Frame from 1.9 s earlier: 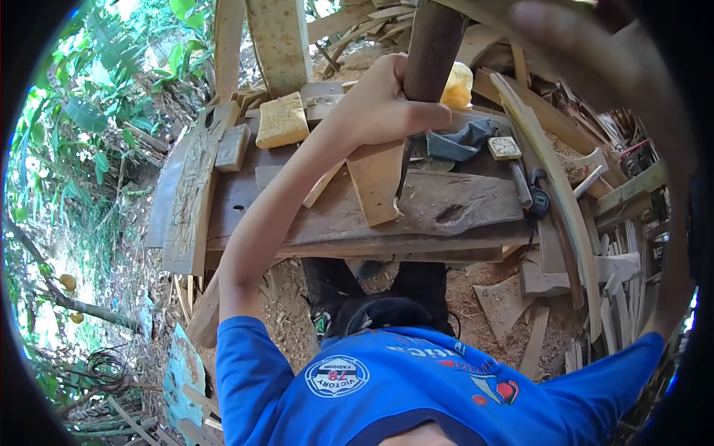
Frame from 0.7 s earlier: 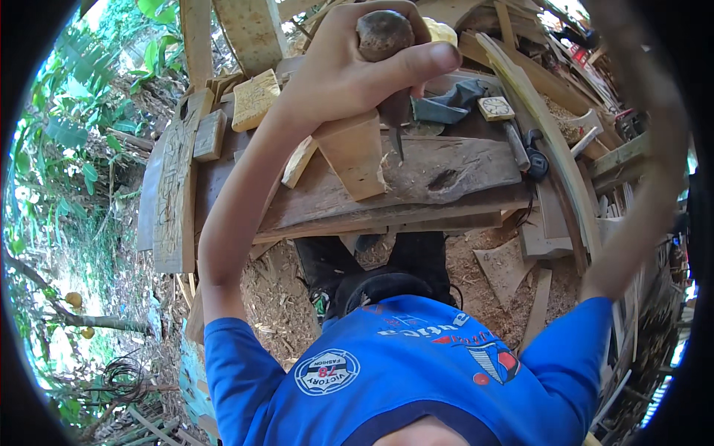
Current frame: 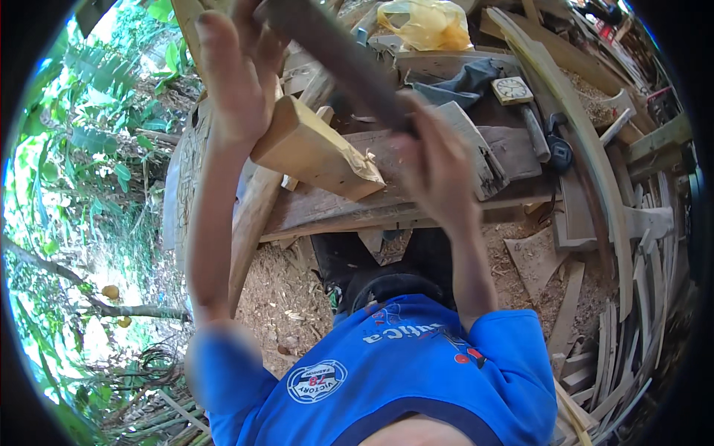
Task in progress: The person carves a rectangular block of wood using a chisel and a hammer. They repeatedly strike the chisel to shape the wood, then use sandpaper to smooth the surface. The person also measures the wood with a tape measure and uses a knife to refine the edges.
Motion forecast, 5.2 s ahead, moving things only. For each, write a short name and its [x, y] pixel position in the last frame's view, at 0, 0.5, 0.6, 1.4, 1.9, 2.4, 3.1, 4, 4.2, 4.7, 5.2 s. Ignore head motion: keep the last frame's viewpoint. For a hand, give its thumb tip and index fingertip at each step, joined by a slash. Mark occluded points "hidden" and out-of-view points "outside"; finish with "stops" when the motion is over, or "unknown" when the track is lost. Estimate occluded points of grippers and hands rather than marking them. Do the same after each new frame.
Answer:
pale yellow carved wood block: [316, 151] [315, 153] [313, 152] [322, 173] [291, 181] [325, 170] [320, 147] [282, 226] [296, 250] [304, 204] [310, 202]
wide chisel with dark wooden handle: [374, 95] [491, 130] stops
dark red sandpaper disc: hidden hidden hidden hidden hidden hidden [396, 168] [394, 165] [379, 227] [389, 159] [382, 165]
left hand: [197, 21]/outside [209, 15]/[360, 65] [195, 12]/[342, 62] [402, 106]/[395, 95] [348, 162]/[386, 147] [426, 140]/[422, 120] [340, 146]/[320, 106] [289, 231]/[275, 219] [314, 262]/[297, 240] [262, 232]/[247, 209] [251, 214]/[230, 193]
right hand: [388, 133]/[398, 91] [497, 127]/[500, 118] [466, 121]/[464, 102] [380, 176]/[382, 170] [412, 92]/[422, 91] [411, 94]/[414, 89] [395, 177]/[376, 142] [391, 163]/[380, 164] [391, 222]/[353, 202] [378, 177]/[369, 158] [373, 166]/[364, 151]

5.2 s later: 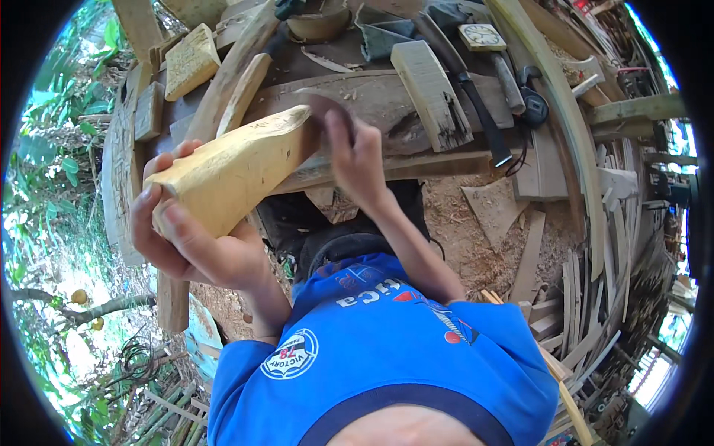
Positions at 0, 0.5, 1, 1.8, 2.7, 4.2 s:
pale yellow carved wood block: [236, 173] [218, 180] [231, 190] [238, 189] [270, 59] [307, 108]
dark red sandpaper disc: [329, 115] [302, 110] [321, 118] [286, 131] [339, 118] [435, 46]
left hand: [164, 203]/[138, 180] [155, 229]/[133, 215] [208, 266]/[170, 256] [216, 266]/[177, 250] [246, 4]/outside [283, 70]/[321, 78]
right hand: [318, 116]/[307, 99] [299, 115]/[292, 103] [315, 142]/[305, 131] [293, 154]/[288, 134] [345, 111]/[344, 87] [434, 38]/[433, 48]

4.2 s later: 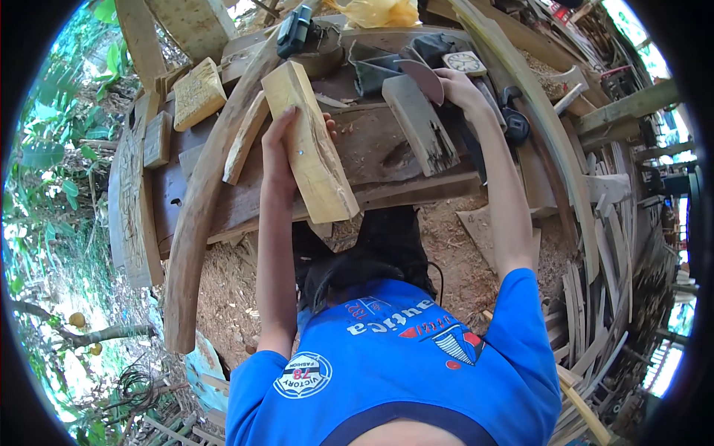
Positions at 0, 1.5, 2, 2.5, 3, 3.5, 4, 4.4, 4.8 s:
pale yellow carved wood block: [310, 143] [318, 161] stops
wide chisel with dark wooden handle: [472, 139] [408, 217] [431, 285] [432, 286] [425, 283] [404, 262] [434, 275] [425, 281] [408, 275]
left hand: [289, 107]/[322, 114] [297, 120]/[268, 105] [311, 96]/[283, 93] [298, 92]/[286, 91] [285, 90]/[283, 89] [286, 90]/[283, 89] [287, 91]/[286, 89] [288, 89]/[284, 88] [281, 89]/[279, 89]
right hand: [422, 72]/[421, 82] [441, 233]/[406, 220] [445, 306]/[434, 259] [440, 300]/[426, 256] [430, 297]/[419, 252] [410, 281]/[400, 235] [437, 288]/[420, 244] [420, 286]/[408, 237] [404, 289]/[396, 240]

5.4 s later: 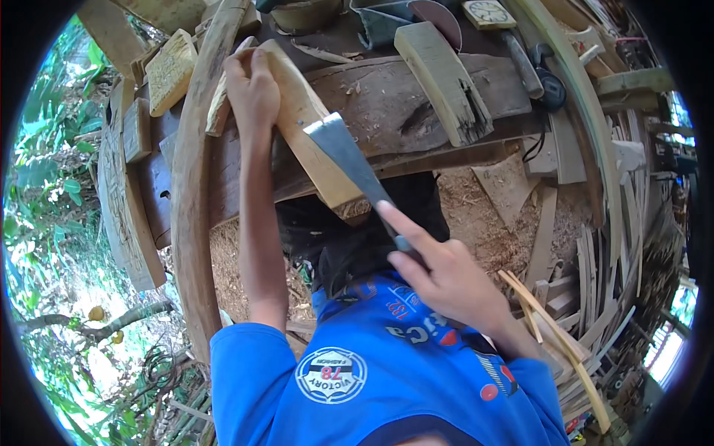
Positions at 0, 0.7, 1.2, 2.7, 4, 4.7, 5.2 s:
pale yellow carved wood block: [307, 128] [319, 120] [322, 124] [324, 114] [224, 165] [229, 143] [228, 136]
wide chisel with dark wooden handle: [397, 232] [393, 232] [419, 229] [412, 203] [524, 173] [597, 246] [569, 165]
left hand: [258, 50]/[256, 50] [259, 60]/[259, 58] [257, 65]/[260, 60] [250, 70]/[252, 61] [237, 184]/[189, 211] [283, 139]/[220, 81] [252, 159]/[212, 84]
right hand: [395, 263]/[392, 200] [396, 269]/[395, 206] [423, 260]/[418, 199] [422, 234]/[414, 177] [552, 196]/[565, 172] [656, 341]/[671, 309] [617, 172]/[643, 184]

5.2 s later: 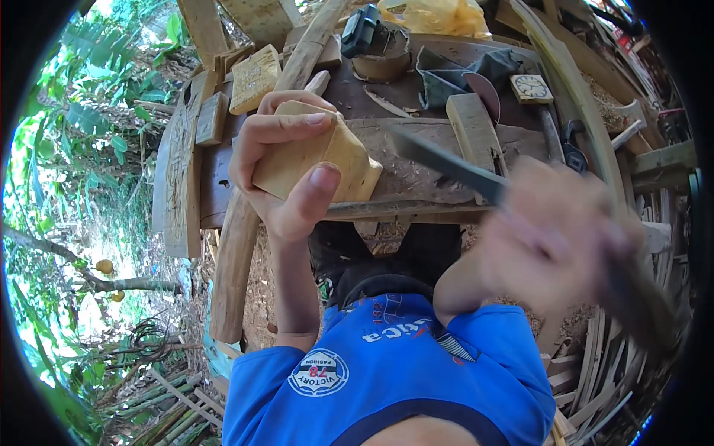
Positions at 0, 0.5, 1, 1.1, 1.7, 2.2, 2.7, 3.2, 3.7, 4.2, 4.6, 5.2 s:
pale yellow carved wood block: [318, 153] [311, 147] [296, 140] [294, 131] [289, 124] [289, 114] [333, 154] [313, 164] [307, 152] [304, 131] [313, 145] [316, 134]
wide chisel with dark wooden handle: [524, 206] [499, 226] [478, 219] [430, 216] [416, 199] [421, 181] [517, 219] [528, 275] [504, 197] [448, 207] [542, 237] [473, 170]
left hand: [331, 171]/[313, 116] [332, 157]/[307, 107] [323, 132]/[303, 95] [325, 121]/[304, 90] [311, 111]/[297, 79] [311, 92]/[295, 64] [321, 143]/[308, 108] [362, 189]/[332, 122] [328, 165]/[331, 110] [326, 149]/[323, 100] [348, 161]/[338, 110] [317, 124]/[326, 76]
right hand: [563, 212]/[586, 220] [509, 220]/[528, 233] [500, 237]/[503, 255] [419, 196]/[455, 211] [401, 179]/[440, 185] [405, 153]/[440, 167] [564, 201]/[576, 203] [528, 278]/[528, 294] [548, 171]/[565, 185] [448, 179]/[485, 191] [629, 307]/[598, 321] [496, 133]/[524, 141]

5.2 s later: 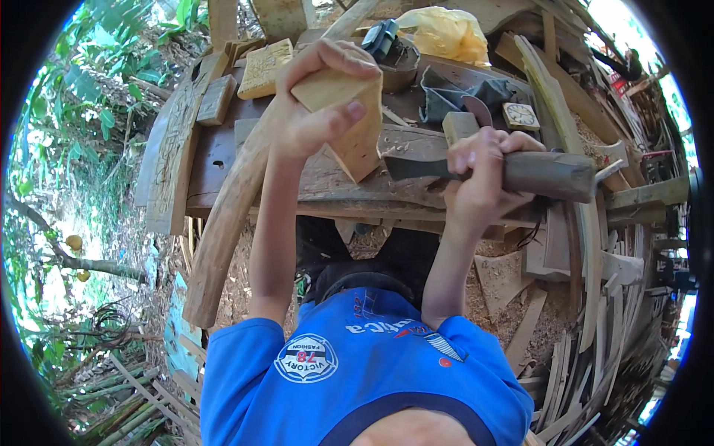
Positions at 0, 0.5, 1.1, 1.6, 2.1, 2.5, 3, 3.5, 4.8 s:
pale yellow carved wood block: [346, 117] [339, 115] [347, 116] [341, 111] [335, 116] [338, 116] [332, 120] stops
wide chisel with dark wooden handle: [474, 171] [457, 154] [535, 182] [476, 153] [433, 128] [536, 184] [439, 142] [462, 168] [487, 165]
left hand: [351, 108]/[363, 70] [355, 114]/[358, 74] [360, 119]/[364, 78] [336, 105]/[348, 67] [338, 107]/[343, 68] [343, 108]/[351, 71] [334, 109]/[355, 67] [312, 113]/[350, 76] [283, 84]/[320, 52]
right hand: [496, 142]/[519, 151] [455, 117]/[481, 126] [560, 158]/[559, 173] [483, 114]/[505, 127] [414, 98]/[428, 108] [567, 151]/[600, 175] [427, 103]/[443, 113] [490, 126]/[503, 139] [494, 112]/[526, 124]

